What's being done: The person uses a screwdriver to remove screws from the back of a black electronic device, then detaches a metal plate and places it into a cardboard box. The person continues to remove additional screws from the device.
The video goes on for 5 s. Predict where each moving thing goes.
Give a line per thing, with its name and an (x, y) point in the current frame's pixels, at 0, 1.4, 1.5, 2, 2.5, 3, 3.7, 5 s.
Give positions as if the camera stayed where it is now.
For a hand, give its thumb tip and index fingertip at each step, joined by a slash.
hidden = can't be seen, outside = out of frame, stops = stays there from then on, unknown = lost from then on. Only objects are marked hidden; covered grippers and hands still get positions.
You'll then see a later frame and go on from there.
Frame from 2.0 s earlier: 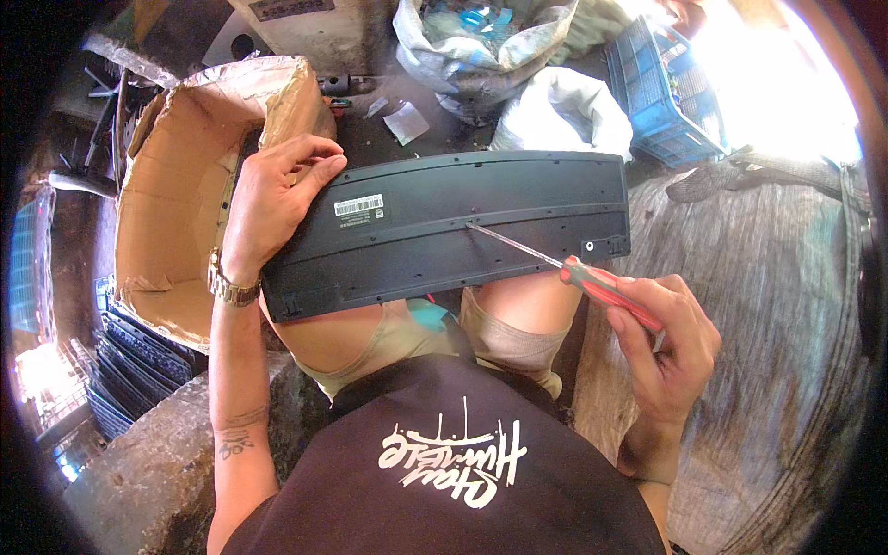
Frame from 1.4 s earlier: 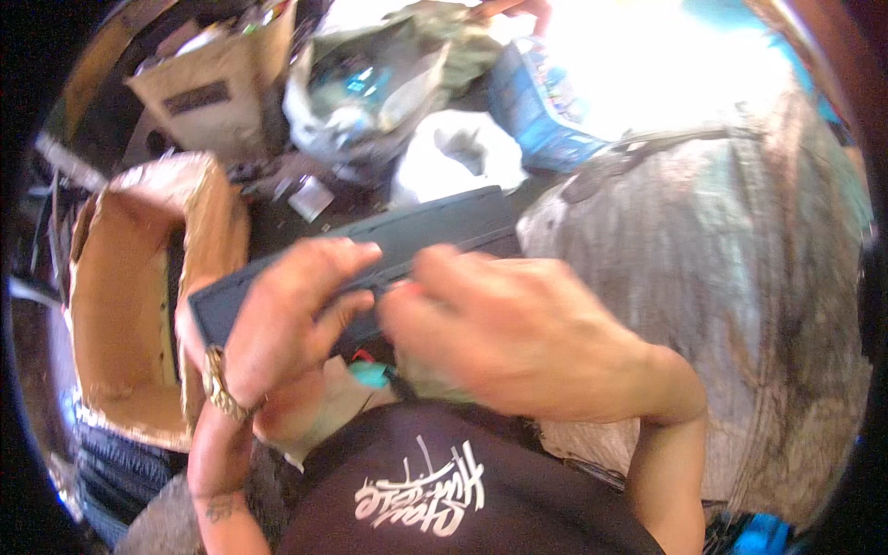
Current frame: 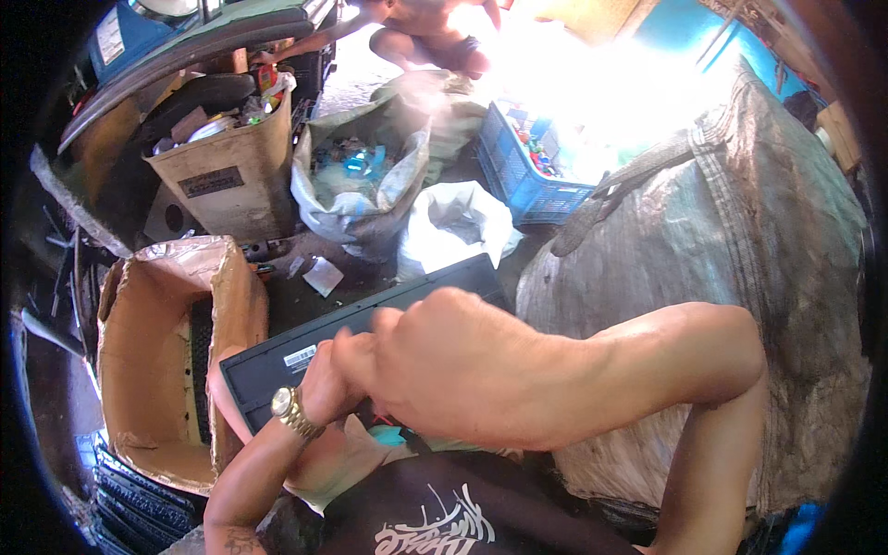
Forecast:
black keyboard: (364, 322) (364, 322) (364, 322) (307, 381) (410, 348) (406, 352) (372, 383) (365, 386)
red and grey screwdriver: hidden (432, 386) (457, 353) (588, 255) (554, 336) (527, 306) (428, 340) (404, 328)
left hand: (386, 372)/(387, 348) (396, 397)/(400, 367) (351, 361)/(340, 323) (274, 267)/(228, 271) (470, 295)/(455, 275) (375, 369)/(359, 361) (360, 349)/(362, 332) (390, 336)/(407, 318)
right hand: (391, 380)/(384, 349) (464, 396)/(451, 375) (486, 363)/(479, 338) (646, 268)/(647, 233) (600, 345)/(612, 305) (573, 324)/(588, 271) (454, 355)/(451, 336) (432, 338)/(417, 316)

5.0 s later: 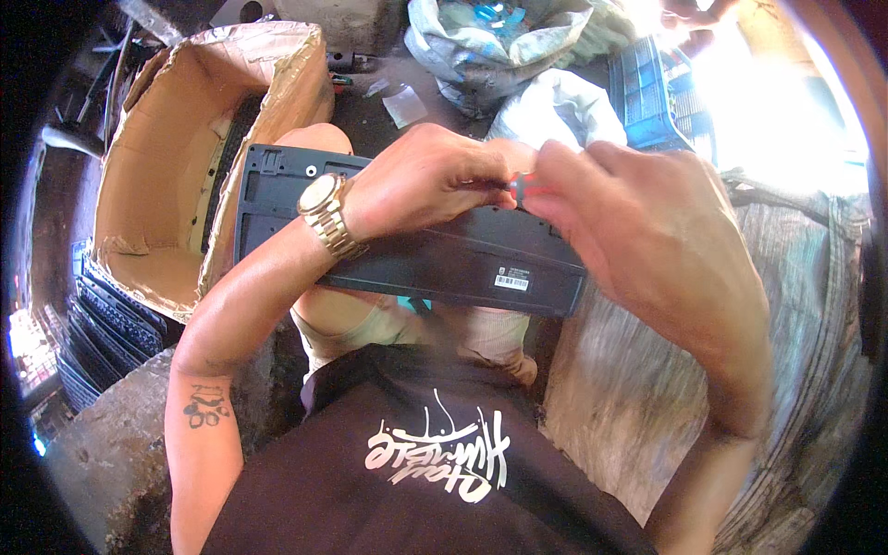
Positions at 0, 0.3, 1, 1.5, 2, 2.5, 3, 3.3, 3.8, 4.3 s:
black keyboard: (413, 243) (413, 243) (413, 243) (413, 243) (413, 243) (427, 227) (430, 209) (436, 210) (422, 201) (422, 201)
red and grey screwdriver: (524, 190) (515, 171) hidden hidden (521, 149) (617, 287) (607, 251) (605, 241) (565, 240) (558, 222)
left hand: (491, 192)/(525, 180) (485, 191)/(496, 175) (469, 191)/(481, 180) (452, 186)/(457, 176) (483, 185)/(498, 157) (451, 178)/(450, 157) (447, 156)/(442, 141) (452, 157)/(446, 142) (523, 242)/(559, 224) (519, 229)/(532, 218)
right hand: (568, 221)/(564, 183) (559, 201)/(551, 165) (573, 196)/(529, 189) (565, 219)/(541, 177) (587, 217)/(580, 186) (626, 308)/(641, 298) (618, 276)/(641, 257) (615, 257)/(633, 241) (585, 271)/(596, 255) (596, 277)/(603, 245)

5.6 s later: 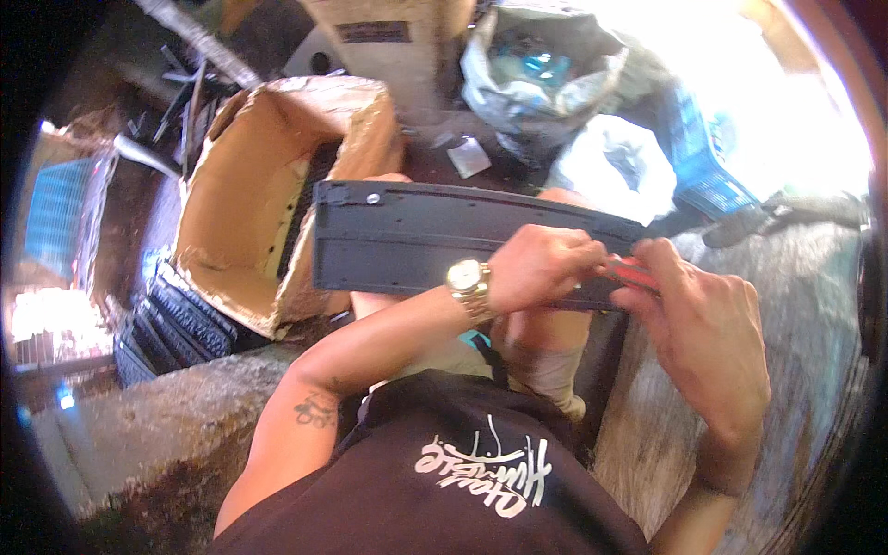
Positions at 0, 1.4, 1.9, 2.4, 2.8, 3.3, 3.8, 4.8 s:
black keyboard: (479, 239) (479, 249) (480, 249) (496, 257) (493, 256) (488, 250) stops
red and grey screwdriver: (622, 269) (629, 276) (625, 272) (641, 366) (637, 362) (605, 359) (627, 353) (613, 373)
left hand: (579, 276)/(598, 263) (393, 181)/(388, 166) (406, 195)/(402, 179) (396, 189)/(388, 175) (395, 190)/(387, 175) (485, 267)/(492, 235) (587, 342)/(601, 332) (579, 352)/(598, 339)
right hand: (635, 297)/(643, 271) (592, 304)/(630, 256) (617, 303)/(633, 271) (652, 396)/(671, 383) (646, 392)/(664, 378) (611, 395)/(615, 366) (634, 392)/(627, 364) (620, 415)/(624, 379)

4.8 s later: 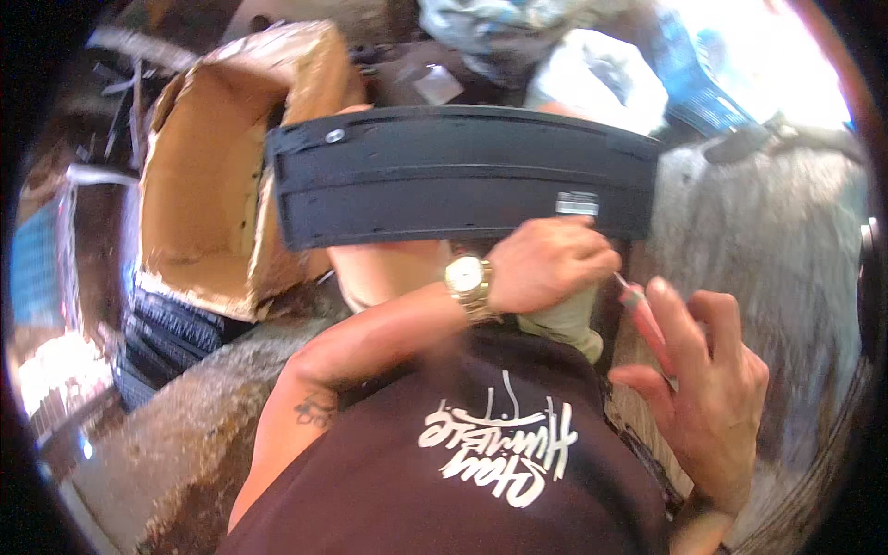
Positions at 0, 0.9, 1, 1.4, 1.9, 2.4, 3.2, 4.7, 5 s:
black keyboard: (469, 175) (469, 175) (469, 175) (499, 175) (492, 171) (501, 176) (480, 175) stops
red and grey screwdriver: (635, 301) (635, 289) (649, 290) (710, 188) (685, 141) (655, 104) (606, 81) hidden hidden
left hand: (592, 279)/(611, 262) (575, 270)/(599, 225) (573, 267)/(598, 216) (530, 133)/(536, 96) (517, 119)/(527, 107) (532, 122)/(537, 108) (571, 106)/(581, 95) (586, 105)/(593, 89) (612, 79)/(601, 69)
right hand: (651, 352)/(653, 310) (643, 344)/(652, 304) (660, 337)/(675, 299) (734, 225)/(760, 195) (695, 176)/(724, 151) (659, 121)/(684, 111) (625, 79)/(636, 60) (670, 88)/(665, 59) (719, 107)/(715, 79)

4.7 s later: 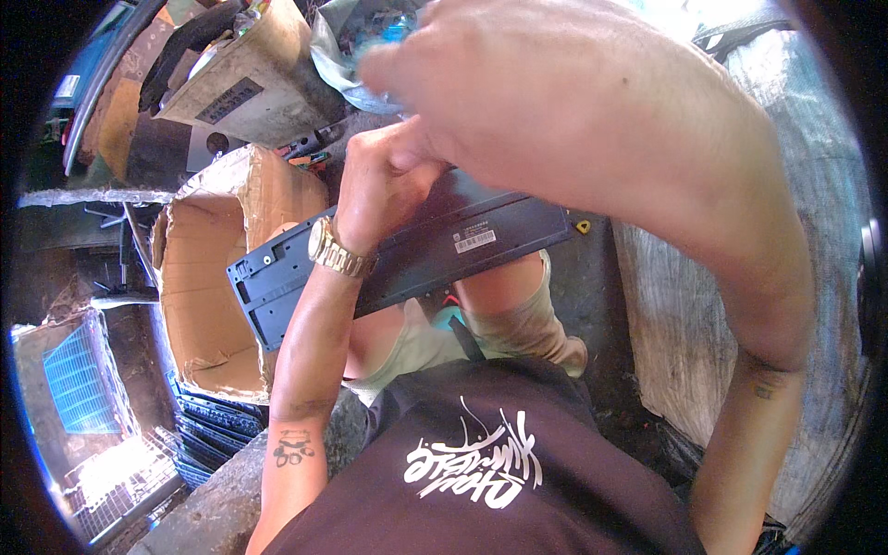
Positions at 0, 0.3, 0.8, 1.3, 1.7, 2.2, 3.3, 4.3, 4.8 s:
red and grey screwdriver: hidden hidden (575, 88) (561, 99) (558, 104) (546, 99) (557, 89) (573, 95) (566, 63)
left hand: (451, 151)/(450, 132) (449, 118)/(436, 115) (555, 125)/(552, 121) (538, 126)/(541, 118) (528, 128)/(543, 120) (530, 124)/(532, 116) (534, 123)/(541, 115) (549, 126)/(540, 106) (558, 115)/(542, 99)
right hand: (471, 108)/(454, 80) (526, 91)/(515, 59) (585, 85)/(585, 49) (570, 78)/(585, 66) (575, 88)/(586, 79) (569, 93)/(567, 86) (581, 106)/(572, 88) (593, 105)/(583, 90) (606, 88)/(587, 62)

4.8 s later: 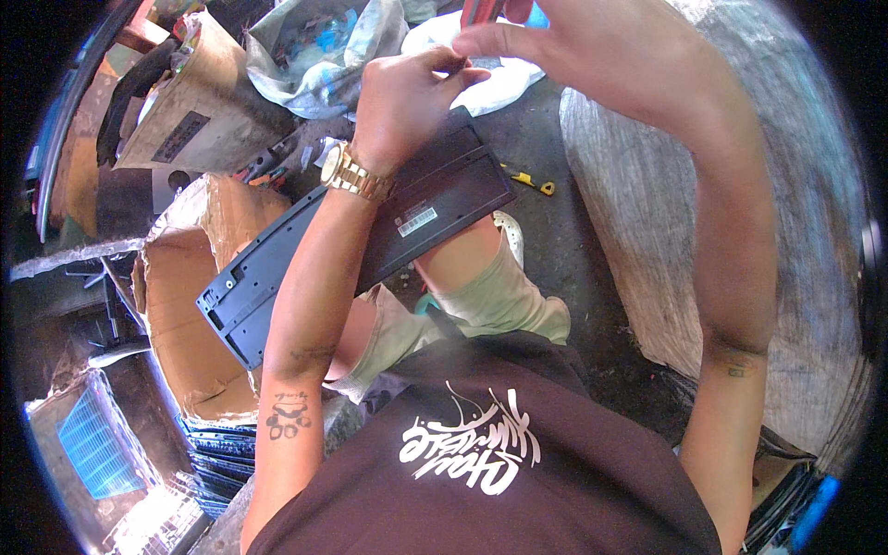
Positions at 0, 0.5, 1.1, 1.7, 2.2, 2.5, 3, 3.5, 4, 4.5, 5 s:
red and grey screwdriver: (473, 22) (506, 109) (515, 113) (502, 117) (490, 122) (499, 123) (494, 138) (495, 131) (562, 169) (560, 174) (562, 202)
left hand: (485, 78)/(468, 67) (496, 151)/(496, 128) (488, 158)/(495, 140) (474, 157)/(489, 140) (493, 162)/(483, 139) (489, 157)/(484, 139) (482, 153)/(490, 140) (498, 164)/(499, 142) (535, 201)/(547, 186) (534, 204)/(541, 189) (517, 210)/(536, 197)
right hand: (496, 28)/(478, 11) (510, 102)/(512, 70) (519, 118)/(528, 98) (483, 152)/(481, 119) (521, 147)/(495, 127) (522, 151)/(501, 131) (546, 157)/(531, 131) (537, 162)/(518, 130) (576, 189)/(580, 163) (574, 190)/(585, 169) (570, 212)/(589, 199)

